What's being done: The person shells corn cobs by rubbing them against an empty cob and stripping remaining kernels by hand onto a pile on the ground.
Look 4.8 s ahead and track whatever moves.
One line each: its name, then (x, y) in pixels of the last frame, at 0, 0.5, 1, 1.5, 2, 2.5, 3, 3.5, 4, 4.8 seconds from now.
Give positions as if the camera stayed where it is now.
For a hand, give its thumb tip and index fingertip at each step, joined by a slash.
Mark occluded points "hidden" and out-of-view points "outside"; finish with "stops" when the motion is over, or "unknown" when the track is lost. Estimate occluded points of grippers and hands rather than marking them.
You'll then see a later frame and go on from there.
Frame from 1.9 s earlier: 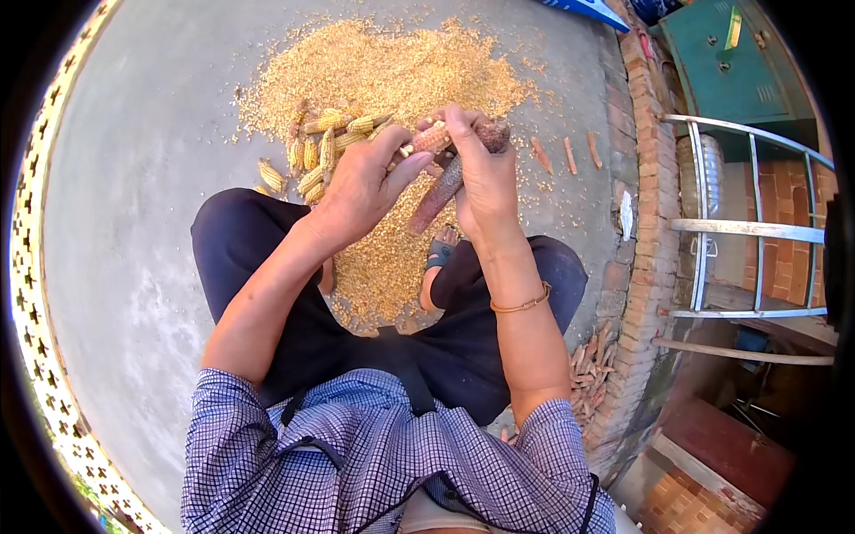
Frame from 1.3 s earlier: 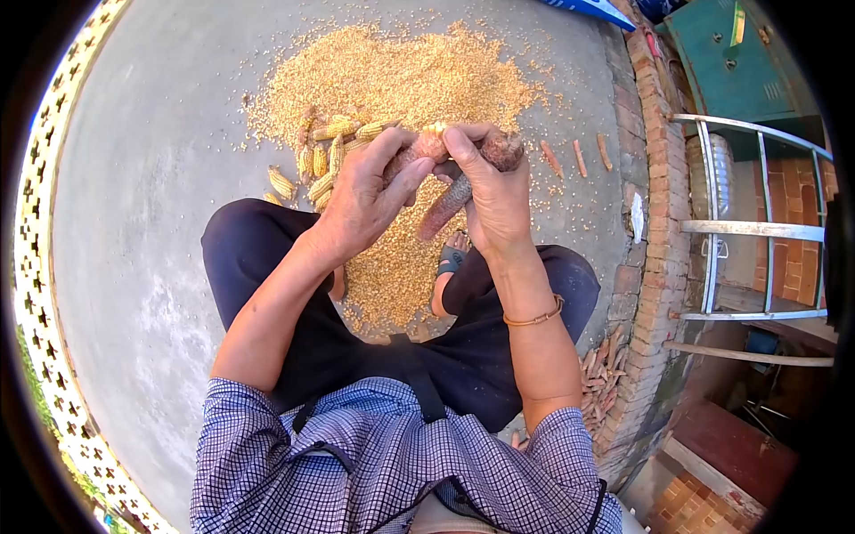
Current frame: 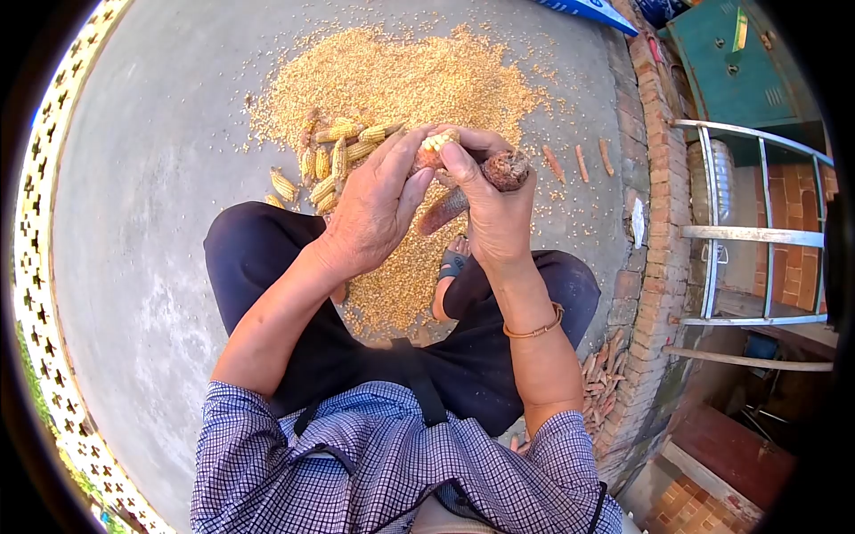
nearly shelled pinkish corn cob: (430, 151) (425, 156) (424, 158) (428, 162) (419, 162) (420, 166) (430, 160) (438, 156) (442, 163) (419, 188)
left hand: (433, 172)/(431, 132) (425, 184)/(418, 147) (421, 179)/(423, 127) (427, 180)/(423, 133) (414, 156)/(439, 137) (425, 165)/(437, 137) (424, 166)/(423, 120) (418, 175)/(415, 118) (411, 164)/(418, 117) (395, 138)/(433, 157)
right hand: (449, 149)/(441, 135) (436, 156)/(432, 133) (431, 161)/(431, 133) (434, 153)/(432, 137) (440, 158)/(434, 135) (443, 159)/(432, 142) (439, 158)/(434, 133) (432, 162)/(436, 132) stops

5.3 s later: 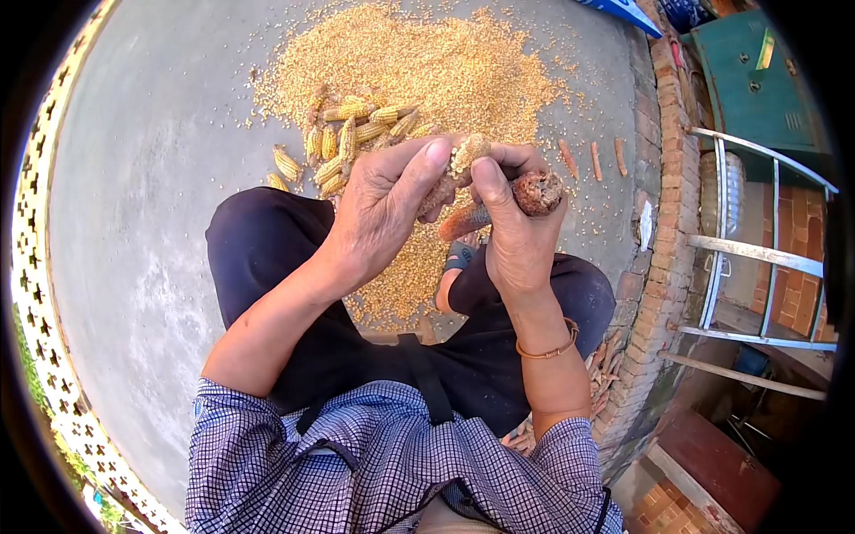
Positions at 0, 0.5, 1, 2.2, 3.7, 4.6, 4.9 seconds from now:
dark empty corn cob: (498, 208) (516, 207) (519, 208) (633, 353) (616, 323) (600, 175) (568, 189)
nearly shelled pinkish corn cob: (450, 174) (470, 144) (474, 159) (465, 175) stops
yellow ear of corn: (349, 111) (349, 111) (349, 111) (349, 111) (350, 114) (568, 110) (542, 147)
left hand: (440, 144)/(469, 153) (457, 162)/(470, 123) (474, 189)/(483, 135) (300, 207)/(295, 201) (342, 125)/(336, 124) (470, 102)/(535, 148) (484, 133)/(540, 182)
right hand: (479, 163)/(479, 152) (495, 160)/(497, 137) (491, 161)/(495, 137) (624, 329)/(631, 324) (612, 296)/(617, 291) (612, 118)/(592, 56) (588, 121)/(566, 84)

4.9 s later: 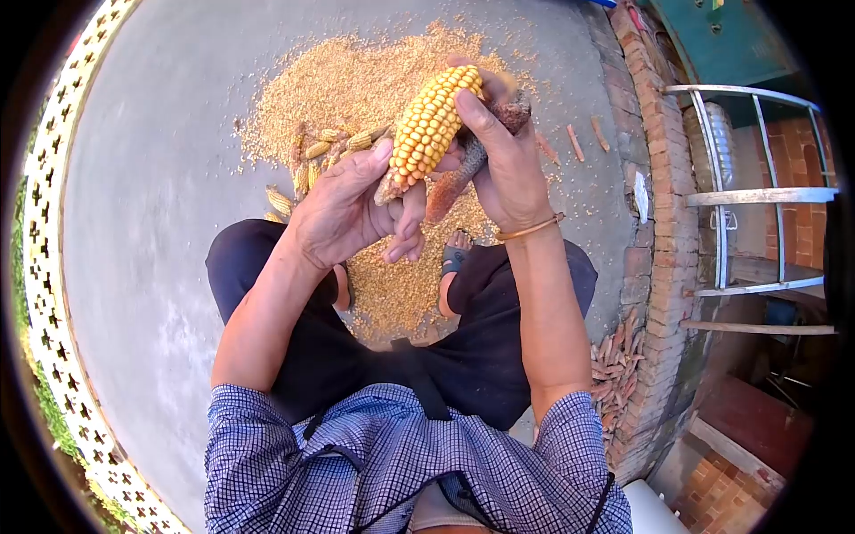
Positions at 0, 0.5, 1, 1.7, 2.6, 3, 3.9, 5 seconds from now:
dark empty corn cob: (473, 160) (463, 165) (480, 149) (472, 162) (444, 173) (397, 214) (451, 171) (441, 155)
yellow ear of corn: (429, 129) (418, 135) (413, 136) (375, 129) (361, 124) (343, 124) (383, 168) (405, 190)
left hand: (377, 134)/(452, 162) (376, 144)/(432, 179) (410, 182)/(408, 144) (354, 154)/(321, 87) (313, 119)/(343, 106) (325, 122)/(355, 97) (383, 158)/(403, 141) (425, 212)/(425, 183)
right hand: (466, 93)/(449, 69) (455, 94)/(449, 89) (415, 152)/(429, 97) (425, 146)/(433, 95) (400, 172)/(408, 116) (370, 184)/(364, 154) (410, 136)/(440, 77) (403, 141)/(425, 122)

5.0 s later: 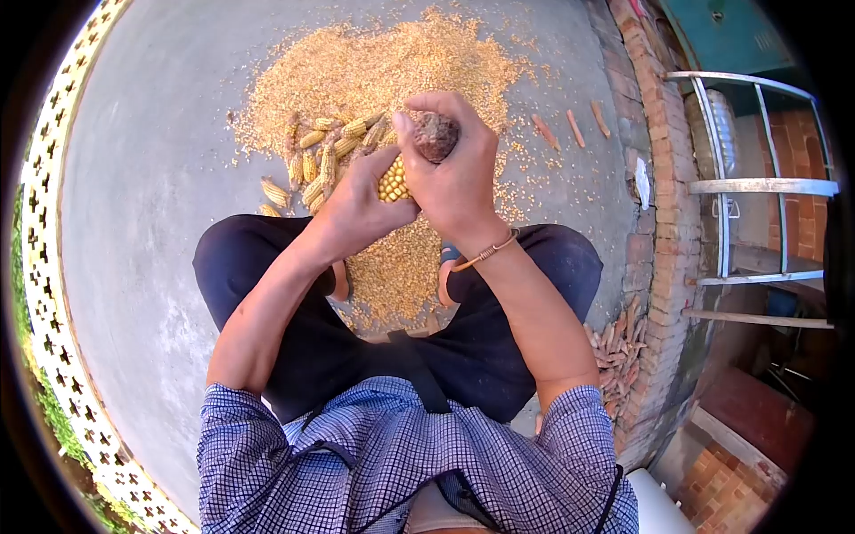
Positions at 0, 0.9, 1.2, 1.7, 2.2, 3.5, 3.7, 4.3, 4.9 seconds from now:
dark empty corn cob: (434, 139) (451, 124) (447, 153) (451, 138) (432, 149) (409, 170) (450, 131) stops
yellow ear of corn: (397, 176) (404, 168) (392, 155) (404, 170) (400, 162) (378, 198) (402, 177) (405, 153) (408, 139)
left hand: (419, 199)/(418, 169) (417, 201)/(419, 150) (414, 176)/(414, 146) (421, 192)/(406, 140) (420, 190)/(422, 138) (379, 142)/(403, 174) (395, 147)/(411, 166) (412, 164)/(414, 127) (409, 143)/(410, 126)
right hand: (394, 125)/(416, 104) (410, 99)/(418, 101) (412, 103)/(415, 77) (407, 107)/(418, 109) (385, 120)/(430, 80) (379, 146)/(399, 143) (401, 113)/(413, 122) (410, 105)/(435, 91) (414, 99)/(426, 102)

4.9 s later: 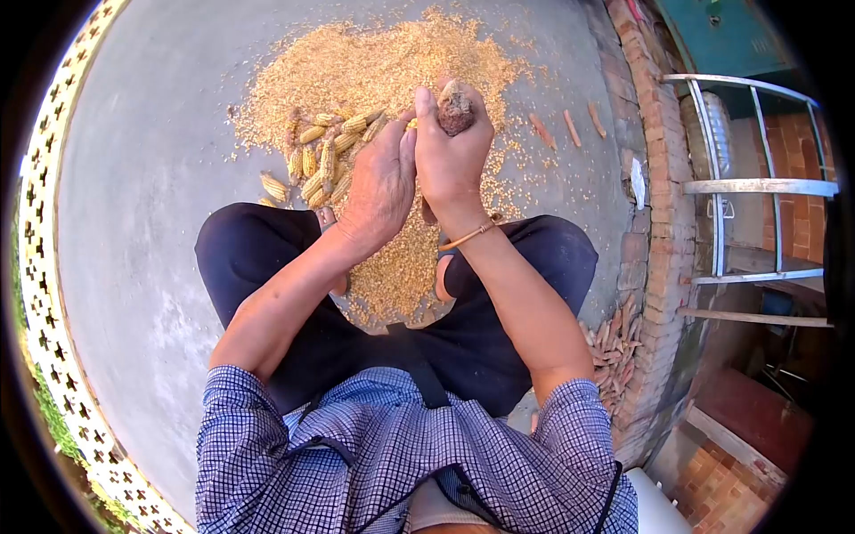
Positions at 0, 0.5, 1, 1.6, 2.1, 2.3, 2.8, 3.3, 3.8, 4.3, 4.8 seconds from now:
dark empty corn cob: (452, 123) (448, 137) (442, 164) (451, 150) (437, 171) (440, 168) (479, 133) (427, 128) (406, 159) (505, 128) (441, 141)
yellow ear of corn: (413, 128) (406, 129) (424, 142) (414, 133) (418, 151) (429, 140) (408, 134) (399, 160) (390, 186) (415, 139) (407, 180)
left hand: (414, 131)/(415, 116) (382, 104)/(424, 115) (409, 124)/(417, 123) (396, 109)/(430, 129) (403, 133)/(408, 141) (424, 138)/(415, 138) (388, 108)/(426, 139) (416, 149)/(425, 158) (398, 122)/(424, 130) (403, 114)/(429, 145) (431, 200)/(438, 175)
right hand: (421, 89)/(431, 93) (448, 70)/(426, 70) (444, 85)/(436, 94) (471, 69)/(435, 77) (439, 94)/(433, 104) (444, 96)/(438, 107) (456, 81)/(455, 70) (390, 125)/(419, 110) (376, 148)/(389, 113) (502, 61)/(488, 60) (403, 127)/(436, 138)

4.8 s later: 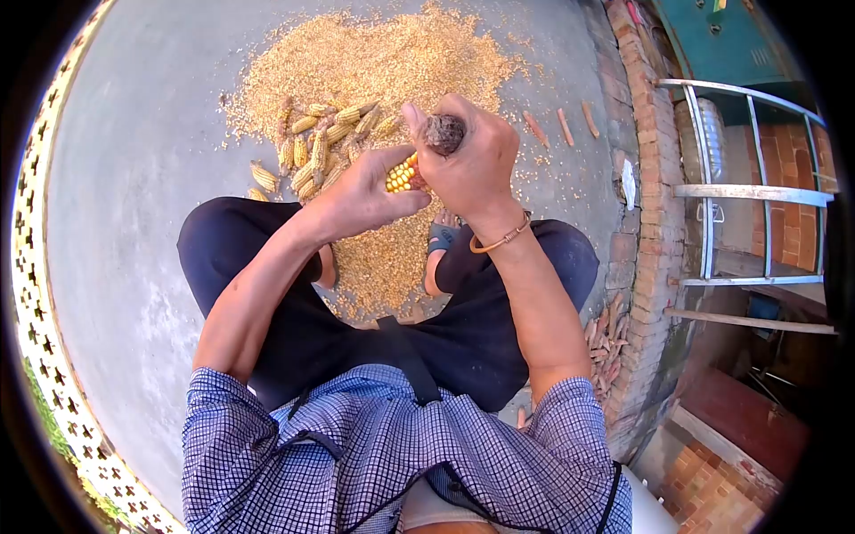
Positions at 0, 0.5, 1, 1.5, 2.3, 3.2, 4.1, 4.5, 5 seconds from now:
dark empty corn cob: (442, 135) (476, 142) (485, 114) (422, 137) (426, 118) (482, 131) (493, 122) (419, 140) (485, 133)
yellow ear of corn: (406, 172) (399, 154) (422, 163) (399, 195) (407, 186) (411, 136) (400, 125) (395, 186) (411, 137)
left hand: (429, 194)/(437, 169) (409, 131)/(414, 151) (414, 135)/(432, 153) (419, 135)/(431, 162) (423, 144)/(426, 164) (399, 104)/(421, 131) (385, 101)/(412, 120) (400, 125)/(419, 146) (398, 102)/(433, 127)
right hand: (405, 119)/(438, 131) (411, 117)/(431, 94) (442, 81)/(439, 98) (393, 124)/(420, 124) (386, 119)/(414, 126) (462, 67)/(448, 71) (454, 79)/(448, 81) (374, 131)/(412, 120) (446, 92)/(447, 81)

